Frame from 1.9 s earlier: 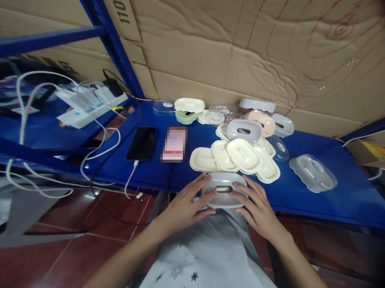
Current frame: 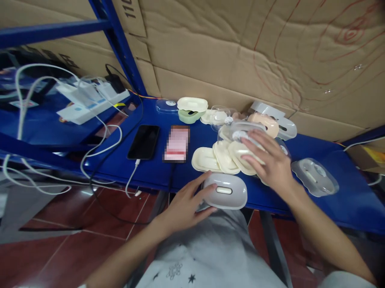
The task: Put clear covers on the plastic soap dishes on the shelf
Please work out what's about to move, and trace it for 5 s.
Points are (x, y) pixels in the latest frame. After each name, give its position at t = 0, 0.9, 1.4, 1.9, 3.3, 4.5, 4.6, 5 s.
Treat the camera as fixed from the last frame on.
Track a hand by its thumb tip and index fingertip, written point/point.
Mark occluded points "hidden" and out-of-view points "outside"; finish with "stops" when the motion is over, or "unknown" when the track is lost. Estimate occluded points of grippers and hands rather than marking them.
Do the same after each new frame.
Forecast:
gray soap dish: (224, 191) (224, 194) (325, 159) (322, 149) stops
clear cover with sticker: (247, 134) (225, 192) (326, 155) (323, 147) stops
gray soap dish: (248, 133) (248, 133) (248, 133) (248, 133) (246, 127) (238, 192) (235, 189) (234, 192)
cream soap dish tray: (206, 160) (206, 160) (207, 159) (210, 179) (220, 194) (225, 204) (224, 205) hidden
cream soap dish tray: (224, 158) (224, 158) (224, 158) (228, 168) (224, 158) stops
left hand: (213, 207)/(216, 186) (215, 211)/(217, 184) (212, 196)/(215, 175) (209, 194)/(212, 189) (210, 206)/(217, 204) (215, 206)/(217, 197) (217, 206)/(221, 197) (223, 209)/(229, 199)
right hand: (244, 160)/(241, 141) (229, 211)/(228, 199) (311, 175)/(342, 160) (320, 153)/(330, 146) (252, 142)/(245, 131) (256, 216)/(248, 207) (250, 213)/(242, 205) (241, 217)/(241, 202)

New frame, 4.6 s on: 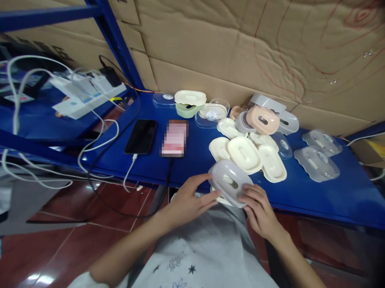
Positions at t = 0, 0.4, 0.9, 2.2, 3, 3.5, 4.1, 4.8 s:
gray soap dish: (232, 182) (231, 185) (231, 185) (221, 185) (226, 183) (225, 182) (360, 194) (357, 190)
clear cover with sticker: (211, 115) (211, 115) (211, 115) (223, 181) (226, 179) (226, 178) (363, 191) (359, 188)
cream soap dish tray: (219, 151) (219, 151) (219, 151) (219, 151) (219, 151) (219, 151) (223, 149) (219, 172)
cream soap dish tray: (244, 154) (244, 154) (244, 154) (244, 154) (244, 154) (244, 154) (244, 154) (225, 142)
left hand: (214, 199)/(219, 191) (221, 202)/(226, 193) (221, 200)/(223, 196) (213, 199)/(214, 179) (212, 196)/(214, 182) (212, 196)/(215, 179) (226, 185)/(228, 167) (215, 195)/(227, 194)
right hand: (248, 206)/(240, 199) (238, 210)/(239, 196) (242, 205)/(236, 196) (235, 201)/(232, 187) (233, 200)/(231, 184) (233, 201)/(230, 185) (346, 198)/(376, 192) (228, 169)/(220, 157)

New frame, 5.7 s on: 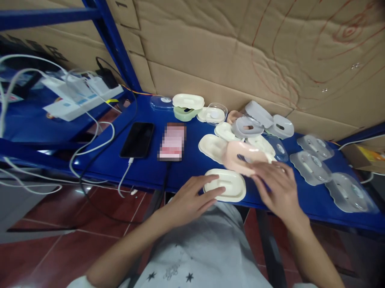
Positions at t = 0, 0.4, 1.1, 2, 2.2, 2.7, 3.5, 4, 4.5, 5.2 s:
pink soap dish: (244, 158) (225, 181) (226, 182) (226, 184) (225, 185) (245, 188) (320, 194) stops
clear cover with sticker: hidden (250, 159) (251, 157) (228, 181) (226, 182) (248, 184) (320, 190) stops
cream soap dish tray: (270, 168) (270, 168) (270, 168) (270, 168) (270, 168) (270, 168) (254, 167) (227, 184) hidden hidden
gray soap dish: (247, 127) (247, 127) (247, 127) (247, 127) (247, 127) (247, 127) (247, 127) (249, 127) (225, 179) (225, 183)
left hand: (212, 198)/(221, 191) (216, 198)/(222, 189) (217, 197)/(221, 190) (217, 196)/(224, 179) (217, 197)/(222, 178) (216, 197)/(219, 177) (216, 196)/(222, 183) (217, 196)/(217, 192) (217, 196)/(222, 181) (218, 198)/(222, 186)
right hand: (255, 176)/(250, 169) (235, 199)/(226, 191) (255, 173)/(254, 170) (240, 189)/(233, 171) (232, 200)/(226, 179) (247, 200)/(256, 183) (256, 185)/(253, 177) (251, 139)/(249, 132) (228, 196)/(222, 188) (270, 151)/(281, 142)

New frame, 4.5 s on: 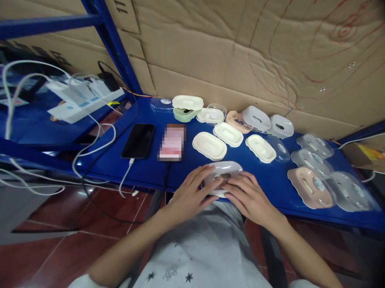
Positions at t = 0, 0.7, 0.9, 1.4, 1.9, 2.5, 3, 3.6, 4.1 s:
gray soap dish: (223, 178) (223, 182) (222, 181) (219, 182) (220, 183) (281, 167) (276, 150) (279, 151) (279, 151)
clear cover with sticker: (279, 149) (278, 147) (275, 150) (221, 179) (222, 180) (282, 163) (277, 147) (281, 149) (281, 149)
cream soap dish tray: (209, 146) (209, 146) (209, 146) (209, 146) (209, 146) (209, 146) (213, 164) (224, 171) (222, 170)
gray soap dish: (280, 126) (280, 126) (280, 126) (280, 126) (280, 126) (280, 126) (280, 126) (278, 125) (268, 127)
left hand: (217, 195)/(221, 180) (217, 198)/(221, 186) (215, 195)/(216, 183) (214, 197)/(217, 174) (215, 197)/(217, 175) (223, 190)/(221, 165) (213, 183)/(222, 176) (212, 180)/(217, 176) (215, 180)/(217, 168)
right hand: (227, 196)/(221, 187) (269, 151)/(280, 141) (272, 156)/(275, 146) (232, 200)/(225, 186) (233, 200)/(227, 187) (273, 177)/(283, 161) (274, 154)/(274, 146) (270, 130)/(272, 126) (271, 131)/(272, 128)

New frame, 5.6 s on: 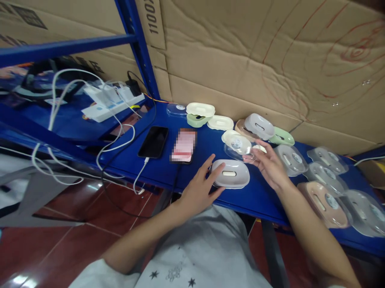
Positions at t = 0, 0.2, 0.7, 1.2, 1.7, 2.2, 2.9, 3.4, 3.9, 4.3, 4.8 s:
gray soap dish: (230, 174) (232, 174) (229, 171) (230, 174) (231, 174) (330, 140) (310, 150) stops
clear cover with sticker: (239, 146) (240, 154) (229, 167) (231, 170) (232, 170) (332, 137) (311, 148) stops
cream soap dish tray: (259, 150) (259, 150) (259, 150) (259, 150) (259, 150) (259, 150) (259, 150) (233, 180) (233, 179) (233, 180) (230, 178)
gray soap dish: (259, 126) (259, 126) (259, 126) (259, 126) (259, 126) (259, 126) (259, 126) (259, 126) (264, 125) (263, 124) (260, 134)
pink soap dish: (245, 130) (245, 130) (245, 130) (245, 130) (245, 130) (245, 130) (245, 130) (245, 130) (245, 130) (245, 130) (242, 139)
clear cover with sticker: hidden hidden (250, 129) (250, 129) (250, 129) (250, 129) (250, 129) (250, 129) (250, 129) (250, 129) (244, 136)
left hand: (222, 187)/(224, 164) (222, 187)/(225, 163) (219, 183)/(224, 163) (220, 183)/(223, 162) (220, 184)/(223, 164) (222, 187)/(227, 170) (223, 188)/(225, 177) (224, 192)/(232, 180) (225, 192)/(229, 183) (224, 192)/(229, 183) (225, 192)/(223, 187)
right hand: (254, 148)/(255, 141) (257, 151)/(254, 143) (239, 184)/(237, 160) (236, 186)/(238, 163) (236, 187)/(238, 164) (320, 150)/(344, 139) (276, 150)/(277, 147) (245, 159)/(238, 151) (270, 129)/(269, 121) (248, 134)/(251, 127) (240, 145)/(245, 131)

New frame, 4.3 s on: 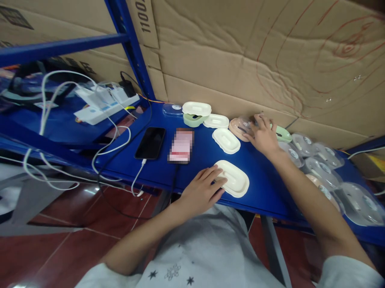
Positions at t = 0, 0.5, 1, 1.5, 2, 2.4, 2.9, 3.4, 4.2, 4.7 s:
gray soap dish: (259, 122) (256, 132) stops
pink soap dish: (241, 130) (239, 137) (234, 142) (232, 137) (235, 137) (240, 137) (238, 137) (247, 144) (236, 147) (230, 171)
clear cover with sticker: (245, 126) (241, 135) (237, 140) (239, 135) (240, 133) (244, 135) (245, 132) (250, 156) stops
left hand: (223, 191)/(227, 181) (224, 190)/(221, 186) (222, 189)/(222, 186) (221, 192)/(221, 190) (221, 191)/(221, 189) (221, 190)/(220, 189) (221, 189)/(220, 188) (221, 189)/(221, 188) (220, 188)/(221, 185) (221, 185)/(227, 173)
right hand: (245, 133)/(248, 125) (237, 143)/(242, 130) (247, 139)/(248, 132) (230, 155)/(226, 142) (235, 151)/(226, 142) (237, 149)/(233, 139) (236, 150)/(236, 147) (264, 129)/(257, 136) (240, 160)/(234, 151) (237, 190)/(228, 179)

